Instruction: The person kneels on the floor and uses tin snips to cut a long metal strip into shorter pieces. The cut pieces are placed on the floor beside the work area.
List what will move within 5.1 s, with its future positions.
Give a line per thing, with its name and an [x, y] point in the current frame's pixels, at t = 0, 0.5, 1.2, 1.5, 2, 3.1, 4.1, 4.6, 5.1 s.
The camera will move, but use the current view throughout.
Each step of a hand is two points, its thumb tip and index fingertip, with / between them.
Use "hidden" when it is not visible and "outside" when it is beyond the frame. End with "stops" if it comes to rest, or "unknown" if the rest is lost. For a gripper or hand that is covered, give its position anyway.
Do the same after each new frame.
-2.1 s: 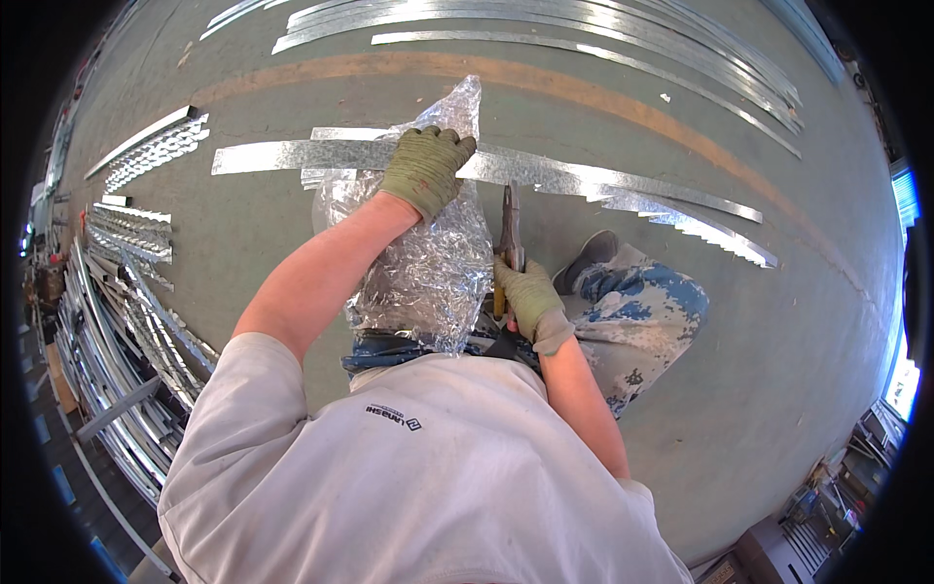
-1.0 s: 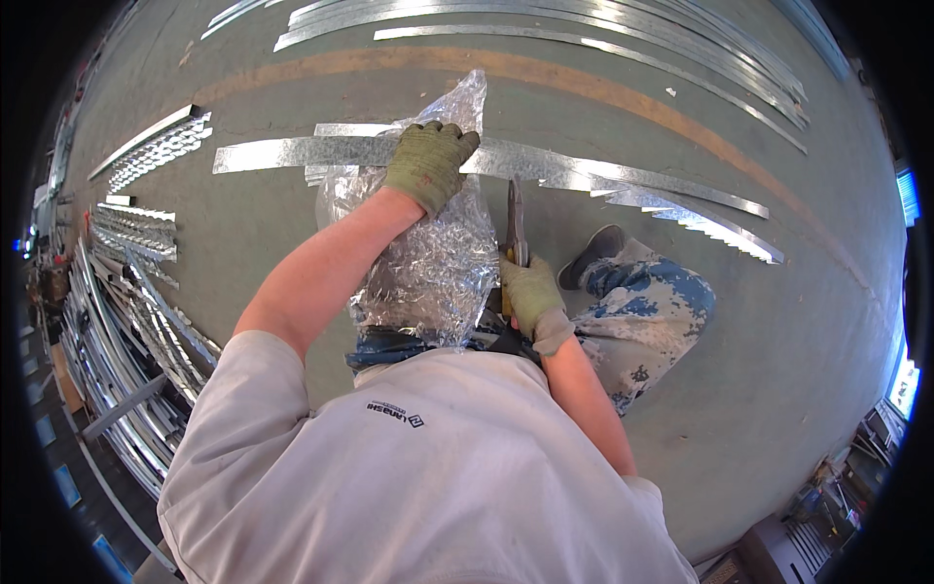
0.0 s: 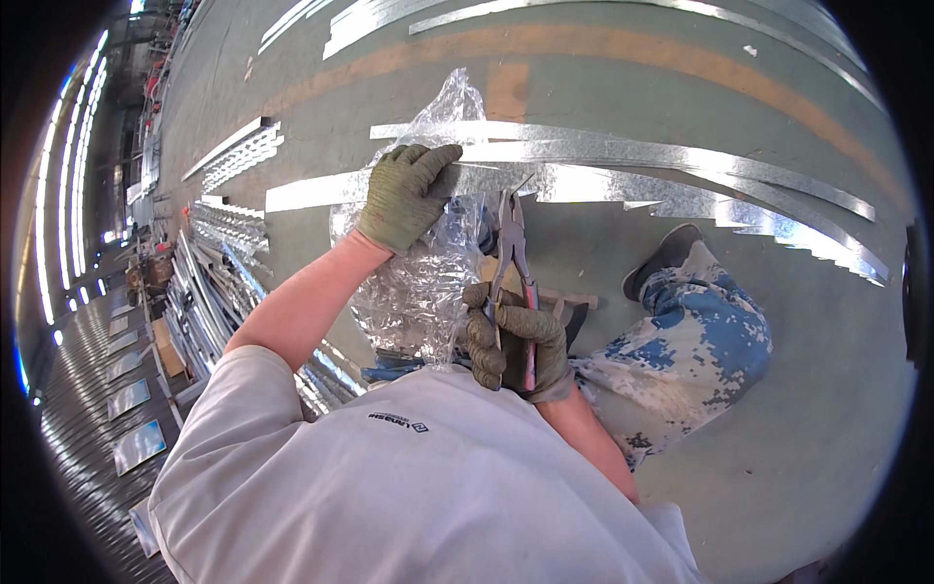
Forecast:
pliers with red and yellow handles: [512, 263] [553, 263] [549, 262] [518, 262] [517, 259] [506, 258] [538, 260] [560, 265] [575, 260]
long notched metal strip: [547, 182] [546, 165] [528, 164] [520, 165] [511, 167] [513, 174] [583, 170] [552, 175] [554, 170]
crumpled clear plastic sheet: [420, 255] [424, 247] [434, 244] [438, 246] [440, 250] [430, 254] [430, 244] [424, 253] [426, 245]
left hand: [454, 173]/[455, 151] [451, 170]/[455, 136] [453, 177]/[451, 146] [455, 175]/[455, 145] [458, 181]/[461, 141] [454, 189]/[459, 149] [449, 178]/[459, 138] [458, 172]/[463, 129] [428, 163]/[426, 126]
right hand: [515, 310]/[465, 292] [555, 279]/[511, 258] [528, 293]/[514, 272] [499, 288]/[511, 293] [504, 281]/[508, 286] [493, 279]/[487, 285] [526, 282]/[503, 288] [558, 279]/[529, 278] [575, 282]/[544, 277]

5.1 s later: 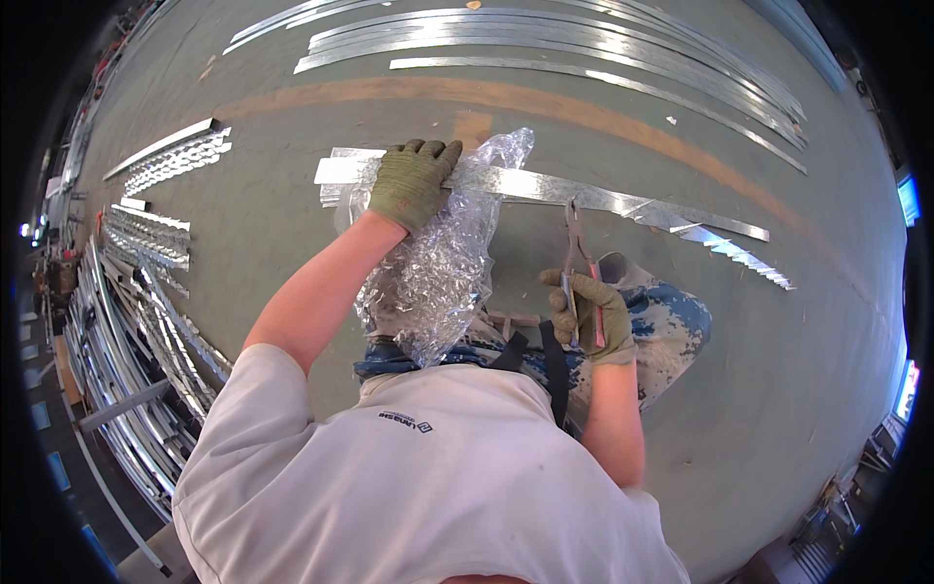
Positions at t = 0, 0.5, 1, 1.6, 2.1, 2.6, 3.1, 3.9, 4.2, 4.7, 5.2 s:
pliers with red and yellow handles: [576, 260] [577, 258] [573, 263] [564, 268] [543, 273] [544, 270] [539, 270] [536, 269] [546, 261] [557, 257] [531, 273]
long notched metal strip: [566, 191] [562, 190] [562, 194] [562, 198] [559, 198] [560, 199] [559, 201] [567, 206] [572, 210] [582, 205] [573, 202]
crumpled clear plastic sheet: [432, 248] [423, 212] [436, 202] [415, 200] [413, 195] [412, 195] [412, 196] [415, 201] [418, 200] [422, 200] [414, 198]
left hand: [449, 173]/[455, 141] [390, 156]/[390, 119] [436, 190]/[441, 149] [447, 198]/[463, 163] [452, 196]/[459, 166] [452, 196]/[457, 168] [451, 196]/[456, 169] [442, 195]/[452, 168] [431, 194]/[450, 167] [438, 189]/[453, 167] [450, 195]/[459, 165]
right hand: [580, 275]/[546, 276] [583, 273]/[548, 271] [576, 280]/[544, 280] [560, 283]/[536, 278] [524, 293]/[522, 293] [523, 275]/[521, 285] [517, 276]/[516, 285] [515, 280]/[507, 277] [539, 286]/[513, 278] [557, 283]/[517, 268] [516, 289]/[495, 279]

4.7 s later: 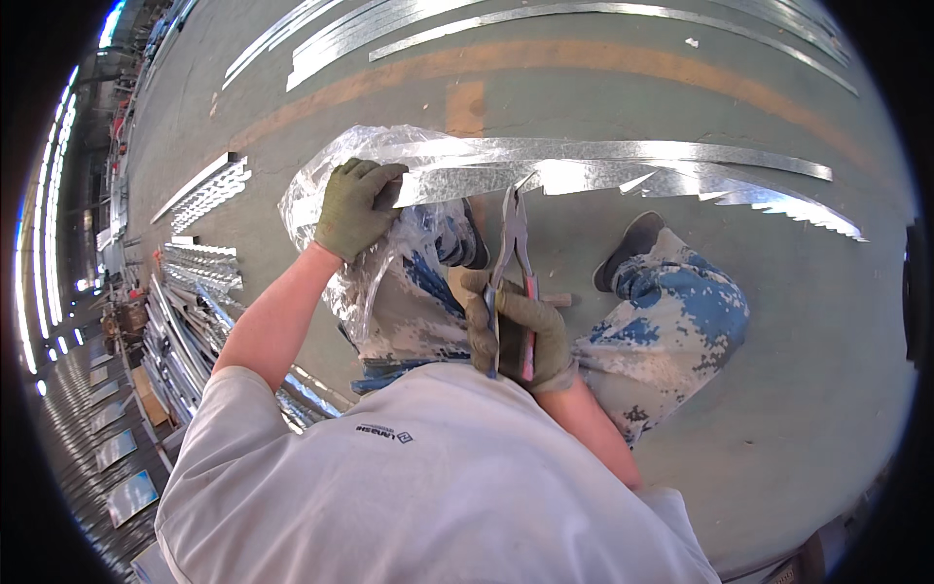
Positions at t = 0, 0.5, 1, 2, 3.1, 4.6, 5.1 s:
pliers with red and yellow handles: [514, 263] [511, 271] [488, 267] [473, 267] [466, 271] [523, 258] [531, 249]
long notched metal strip: [569, 175] [553, 176] [535, 178] [532, 178] [536, 177] [533, 181] [517, 182]
left hand: [395, 198]/[404, 171] [414, 199]/[415, 164] [419, 202]/[422, 163] [424, 205]/[425, 163] [426, 205]/[427, 163] [432, 199]/[436, 165] [442, 201]/[444, 163]
right hand: [511, 297]/[469, 282] [494, 293]/[477, 281] [467, 300]/[475, 296] [448, 281]/[458, 291] [453, 293]/[441, 285] [500, 293]/[525, 270] [524, 287]/[560, 243]

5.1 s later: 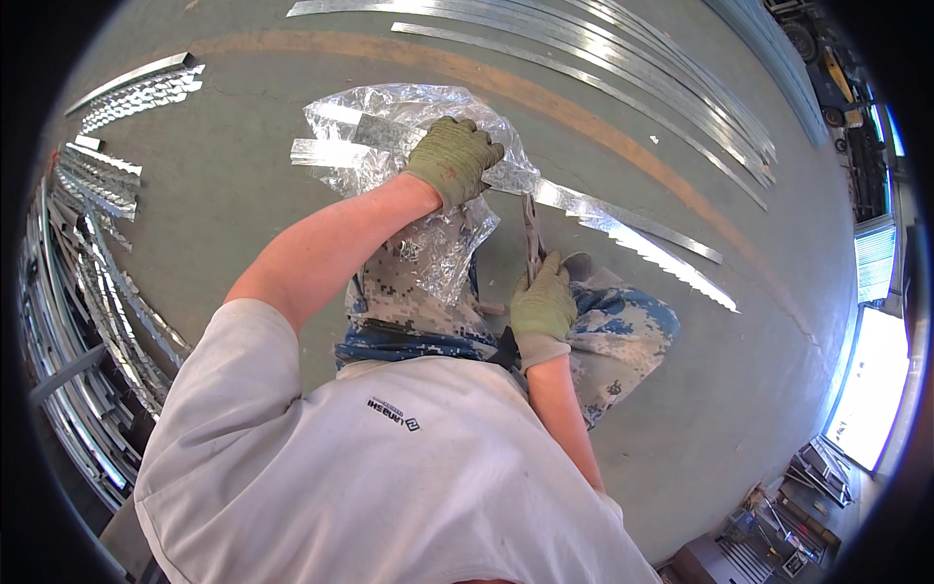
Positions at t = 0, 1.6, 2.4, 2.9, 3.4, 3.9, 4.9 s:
pliers with red and yellow handles: [534, 251] [528, 249] [523, 244] [549, 243] [562, 239] [575, 214] [556, 227]
long notched metal strip: [555, 196] [553, 197] [556, 198] [566, 200] [578, 199] [595, 174] [601, 190]
crumpled clear plastic sheet: [423, 168] [423, 171] [423, 163] [439, 167] [442, 167] [452, 167] [434, 166]
left hand: [481, 185]/[493, 155] [484, 185]/[494, 158] [478, 182]/[487, 156] [479, 184]/[490, 143] [475, 174]/[492, 135] [482, 162]/[495, 123] [475, 180]/[470, 144]
right hand: [520, 281]/[558, 253] [517, 278]/[549, 252] [512, 279]/[545, 250] [547, 270]/[573, 249] [569, 258]/[589, 239] [585, 232]/[598, 223] [557, 261]/[571, 245]

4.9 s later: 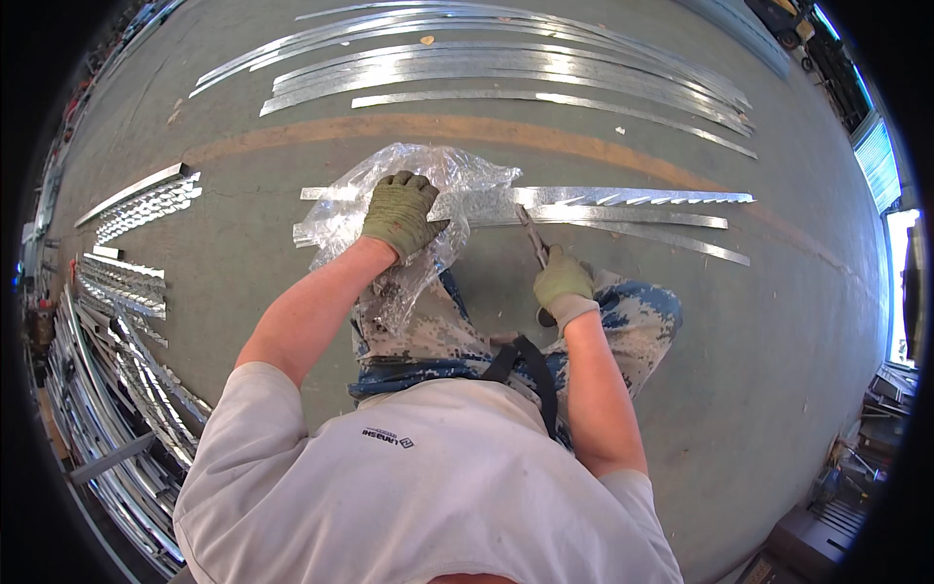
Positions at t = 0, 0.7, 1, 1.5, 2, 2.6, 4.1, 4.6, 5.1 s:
pliers with red and yellow handles: [536, 244] [528, 263] [510, 267] [508, 268] [506, 269] [505, 270] [502, 264] [502, 262] [503, 255]
long notched metal strip: [562, 196] [564, 195] [563, 195] [563, 195] [562, 195] [561, 197] [560, 197] [556, 198] [545, 207]
left hand: [444, 221]/[432, 192] [441, 224]/[432, 195] [437, 225]/[430, 196] [436, 227]/[427, 195] [436, 230]/[424, 196] [434, 228]/[425, 197] [431, 232]/[421, 199] [428, 233]/[418, 200] [413, 243]/[411, 207]
right hand: [544, 274]/[555, 256] [524, 288]/[534, 280] [499, 287]/[503, 290] [496, 286]/[498, 288] [495, 286]/[497, 287] [495, 287]/[496, 289] [500, 277]/[471, 273] [504, 273]/[475, 275] [517, 276]/[474, 274]

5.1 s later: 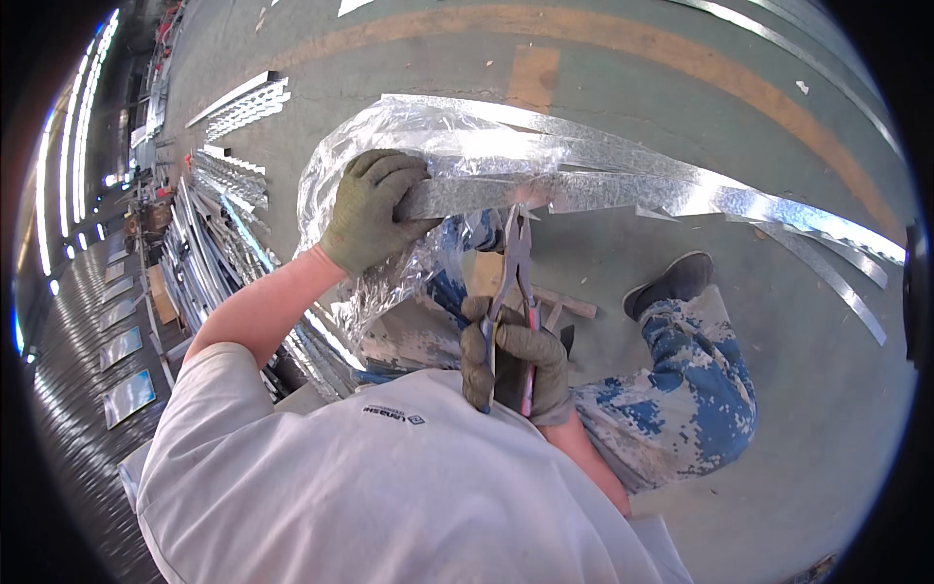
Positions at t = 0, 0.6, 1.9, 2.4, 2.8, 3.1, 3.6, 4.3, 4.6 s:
pliers with red and yellow handles: [515, 289] [522, 297] [513, 279] [516, 263] [498, 275] [495, 272] [483, 277] [495, 280] [490, 285]
long notched metal strip: [642, 190] [667, 204] [619, 216] [605, 209] [594, 205] [588, 207] [587, 209] [592, 213] [607, 205]
crumpled clear plastic sheet: [409, 201] [401, 207] [394, 235] [391, 223] [397, 220] [394, 220] [390, 219] [393, 219] [399, 212]
left hand: [430, 220]/[425, 174] [455, 204]/[443, 159] [360, 166]/[367, 122] [363, 156]/[401, 139] [385, 166]/[416, 155] [376, 166]/[411, 156] [376, 170]/[410, 161] stops
right hand: [514, 336]/[466, 308] [506, 322]/[485, 290] [493, 300]/[500, 288] [490, 291]/[501, 271] [476, 298]/[487, 296] [473, 295]/[481, 296] [463, 290]/[472, 302] [466, 305]/[471, 301] [463, 311]/[469, 306]

